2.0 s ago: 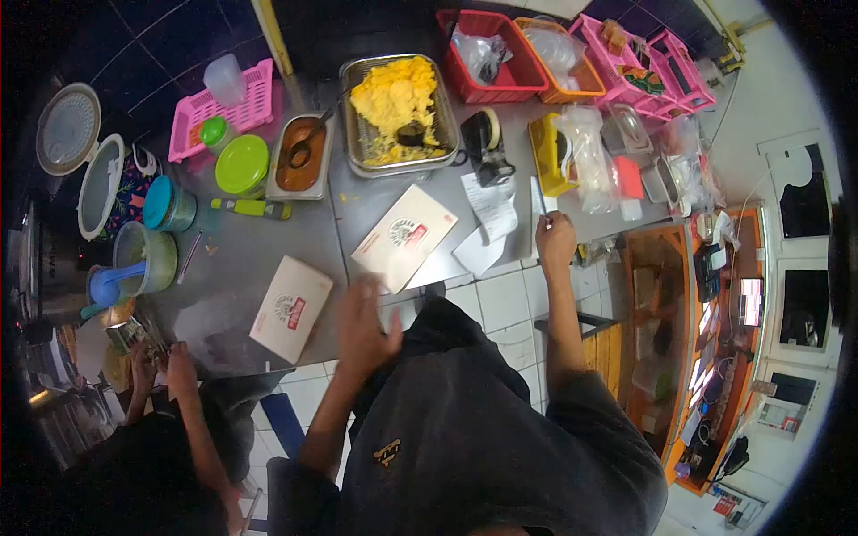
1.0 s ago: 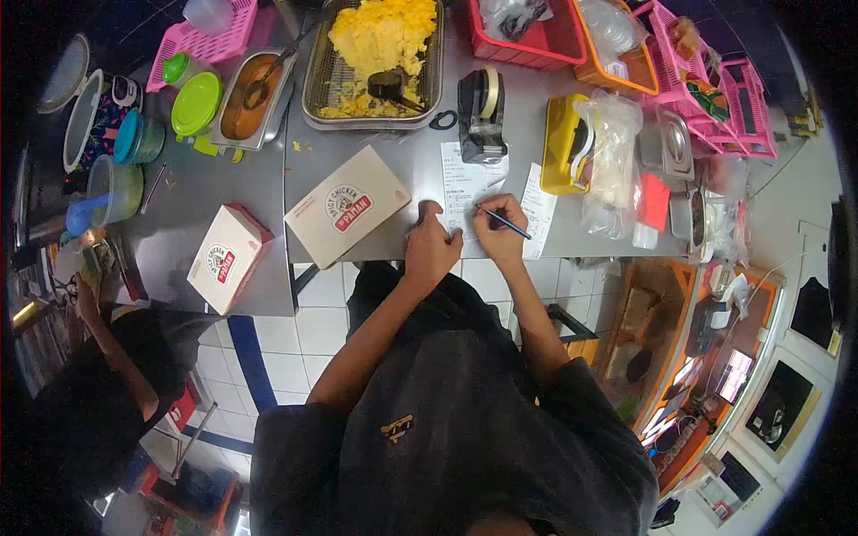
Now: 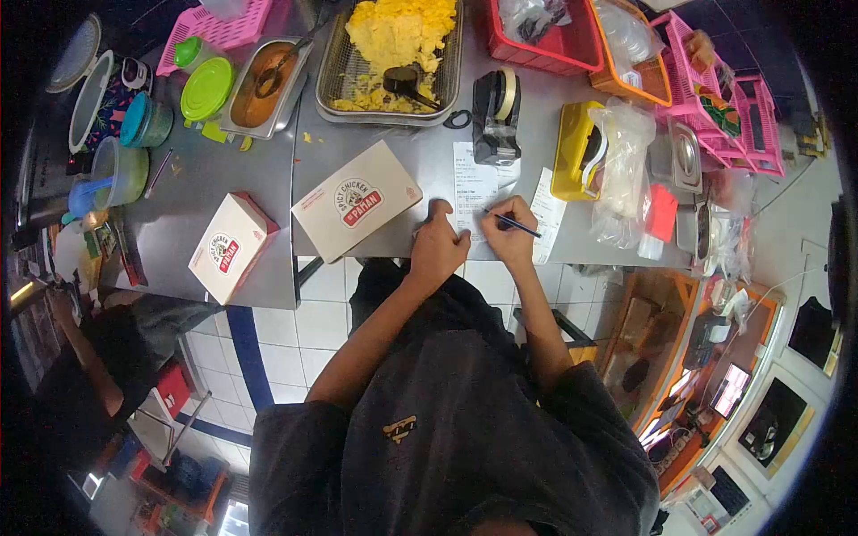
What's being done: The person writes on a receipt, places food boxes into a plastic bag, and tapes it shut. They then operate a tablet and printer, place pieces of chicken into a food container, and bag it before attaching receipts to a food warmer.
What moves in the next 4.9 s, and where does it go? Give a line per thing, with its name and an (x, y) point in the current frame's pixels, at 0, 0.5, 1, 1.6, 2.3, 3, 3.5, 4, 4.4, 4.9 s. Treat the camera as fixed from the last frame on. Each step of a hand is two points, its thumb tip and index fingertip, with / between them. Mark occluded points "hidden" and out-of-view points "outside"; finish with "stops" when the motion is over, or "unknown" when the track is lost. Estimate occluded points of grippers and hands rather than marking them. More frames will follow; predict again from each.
blue pen: (512, 222) (513, 225) (513, 223) (526, 204) hidden hidden hidden hidden hidden hidden
left hand: (465, 230)/(447, 209) (465, 230)/(447, 209) (465, 230)/(448, 209) (470, 232)/(454, 208) (468, 218)/(453, 217) (555, 181)/(538, 170) (540, 193)/(522, 187) (495, 217)/(481, 213) (500, 227)/(488, 225) (487, 270)/(479, 272)
right hand: (487, 211)/(497, 211) (487, 212)/(498, 213) (488, 213)/(497, 215) (532, 204)/(541, 194) (743, 289)/(741, 290) (737, 285)/(737, 284) (731, 301)/(731, 301) (774, 345)/(774, 343) (769, 289)/(767, 283) (726, 243)/(724, 236)

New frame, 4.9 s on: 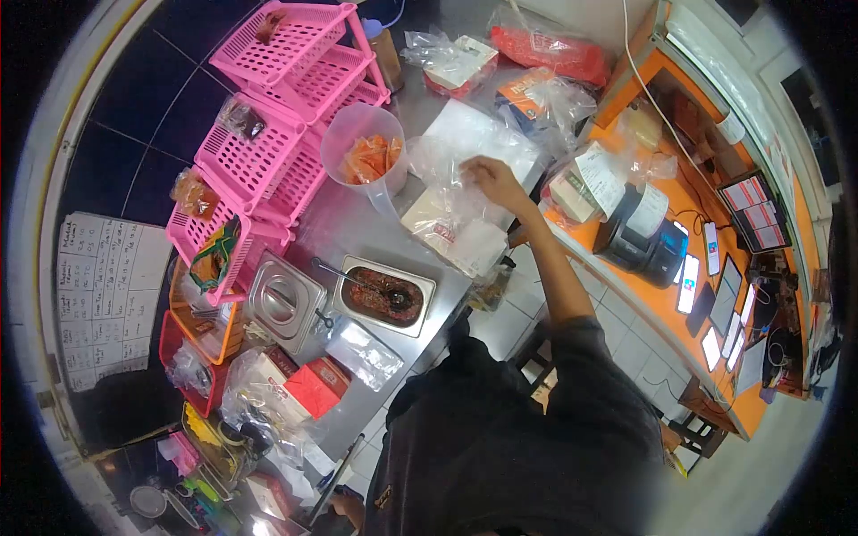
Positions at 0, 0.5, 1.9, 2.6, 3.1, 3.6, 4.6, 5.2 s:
larger white and red food box: (271, 494) (271, 494) (271, 494) (271, 494) (267, 492) outside (316, 535) (293, 535)
clear plastic carrier bag: (453, 163) (444, 162) (412, 457) (438, 493) (393, 513) (335, 511) outside outside
left hand: (332, 479)/(338, 477) (333, 475)/(341, 474) (359, 470)/(360, 468) (407, 522)/(406, 519) (280, 504)/(247, 492) outside outside outside
right hand: (473, 174)/(461, 171) (463, 167)/(461, 162) (445, 471)/(443, 464) (461, 487)/(457, 485) (395, 512)/(403, 511) (339, 521)/(336, 520) outside outside

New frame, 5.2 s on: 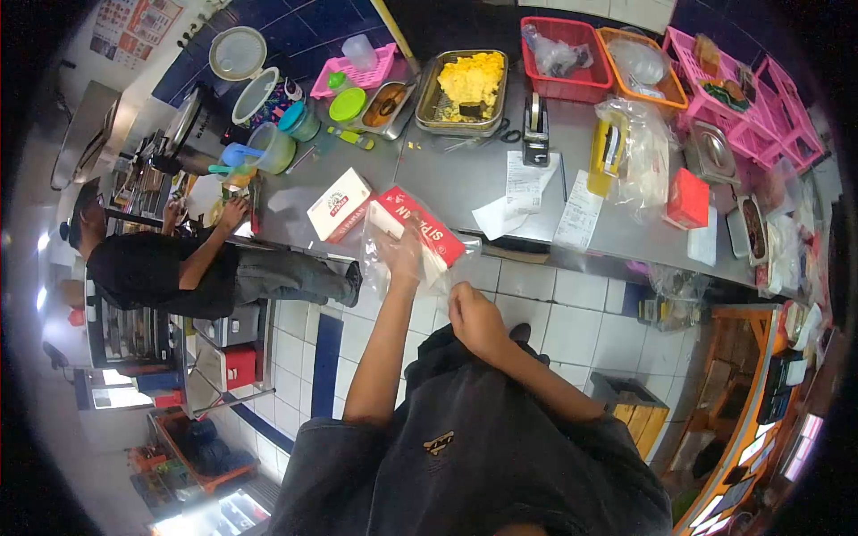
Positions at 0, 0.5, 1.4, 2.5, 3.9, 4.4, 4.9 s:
larger white and red food box: (418, 230) (414, 203) (429, 200) (445, 198) stops
smaller white and red food box: (341, 205) (341, 205) (341, 205) (345, 208) (409, 181) stops
clear plastic carrier bag: (409, 252) (394, 227) (408, 190) (396, 149) (404, 170) (400, 145) (399, 136)
left hand: (415, 209)/(391, 200) (404, 177)/(383, 174) (420, 190)/(419, 167) (353, 216)/(343, 175) (435, 183)/(439, 135) (347, 136)/(344, 130) (521, 44)/(521, 38)
right hand: (453, 301)/(457, 293) (399, 283)/(404, 273) (402, 128)/(402, 120) (403, 102)/(407, 97) (427, 99)/(435, 95) (449, 88)/(456, 86) (555, 38)/(559, 39)

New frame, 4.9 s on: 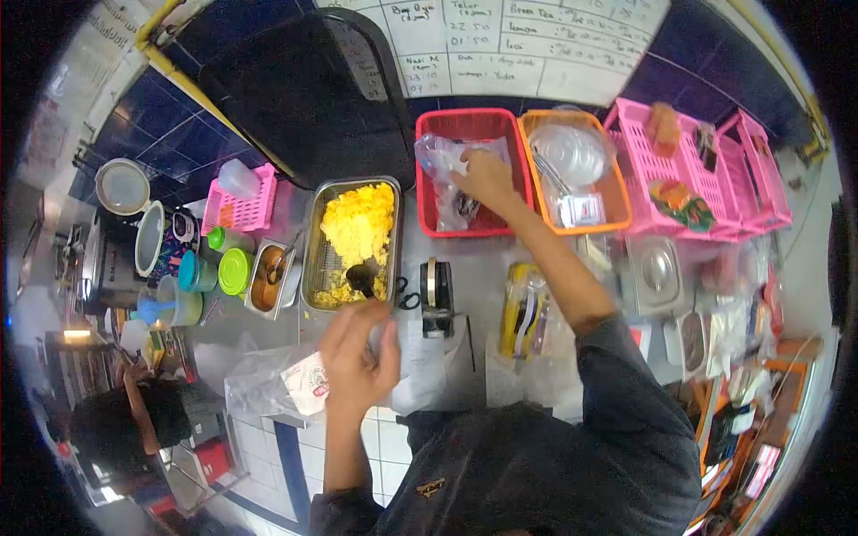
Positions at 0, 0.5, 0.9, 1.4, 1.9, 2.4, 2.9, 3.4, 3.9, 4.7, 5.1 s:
clear plastic carrier bag: (279, 382) (279, 382) (279, 382) (279, 382) (279, 382) (279, 382) (279, 382) (286, 390) (295, 384) (318, 396) (324, 395)
bundle of wrapped black cutlery: (464, 201) (485, 159) (484, 178) (493, 196) (550, 160) (578, 198) stops
clear plastic gloves: (445, 161) (460, 141) (451, 156) (435, 176) (463, 163) (444, 160) (444, 163) (209, 441) (333, 389) hidden hidden
left hand: (386, 320)/(385, 308) (458, 174)/(440, 153) (456, 166)/(458, 172) (422, 163)/(430, 168) (481, 175)/(457, 169) (443, 181)/(438, 170) (446, 188)/(451, 186) (206, 453)/(180, 438) (355, 407)/(356, 398) (253, 421)/(251, 405) (272, 418)/(276, 410)
right hand: (458, 165)/(465, 160) (494, 127)/(492, 131) (483, 166)/(490, 156) (493, 172)/(493, 165) (561, 159)/(553, 141) (478, 167)/(479, 158) (476, 193)/(474, 187) (288, 412)/(282, 383) (288, 429)/(296, 428) (308, 429)/(309, 423) (297, 432)/(292, 403)

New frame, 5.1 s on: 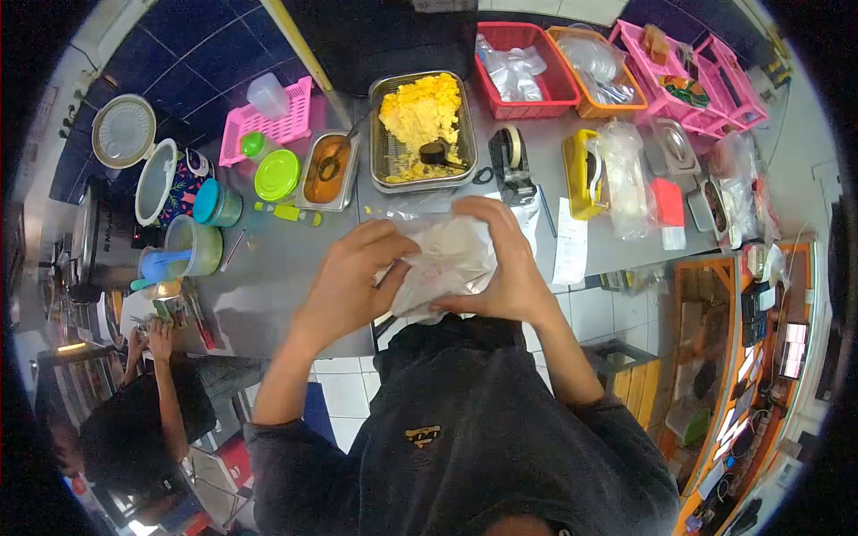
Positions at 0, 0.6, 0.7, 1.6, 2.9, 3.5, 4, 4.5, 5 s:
larger white and red food box: hidden hidden hidden hidden (475, 291) (462, 282) (424, 271) (409, 265) (397, 259)
smaller white and red food box: (440, 268) (440, 268) (440, 268) (440, 268) (549, 277) (508, 279) (461, 268) (423, 249) (429, 253)
clear plastic carrier bag: (436, 257) (431, 261) (429, 257) (424, 277) (538, 273) (533, 270) (476, 258) (436, 240) (433, 242)
left hand: (403, 264)/(416, 241) (440, 280)/(430, 244) (440, 275)/(428, 243) (399, 283)/(388, 246) (497, 319)/(458, 270) (435, 203)/(431, 202) (401, 211)/(403, 204) (376, 227)/(376, 220) (343, 239)/(342, 234)
right hand: (436, 281)/(439, 225) (437, 285)/(436, 246) (456, 286)/(452, 239) (394, 265)/(396, 246) (684, 170)/(649, 242) (525, 245)/(518, 264) (469, 225)/(474, 249) (407, 221)/(415, 221) (414, 220)/(420, 214)

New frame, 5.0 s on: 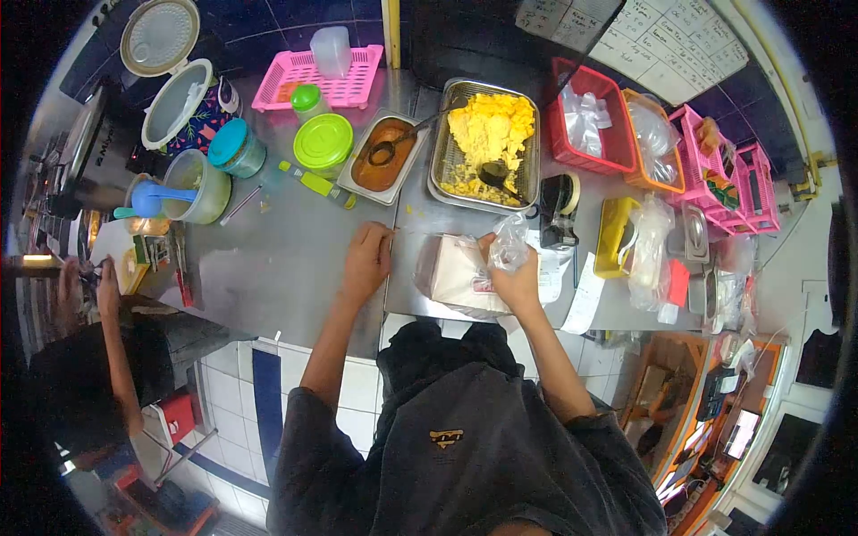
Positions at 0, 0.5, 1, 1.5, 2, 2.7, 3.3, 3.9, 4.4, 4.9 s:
clear plastic carrier bag: (480, 268) (479, 269) (485, 273) (480, 273) (480, 273) (477, 271) (477, 276) (489, 265) (488, 268) (476, 287)
left hand: (386, 237)/(388, 232) (376, 225)/(377, 221) (465, 244)/(456, 241) (403, 228)/(402, 229) (405, 223)/(402, 224) (460, 508)/(426, 500) outside outside (370, 471)/(376, 473) (370, 260)/(371, 259)

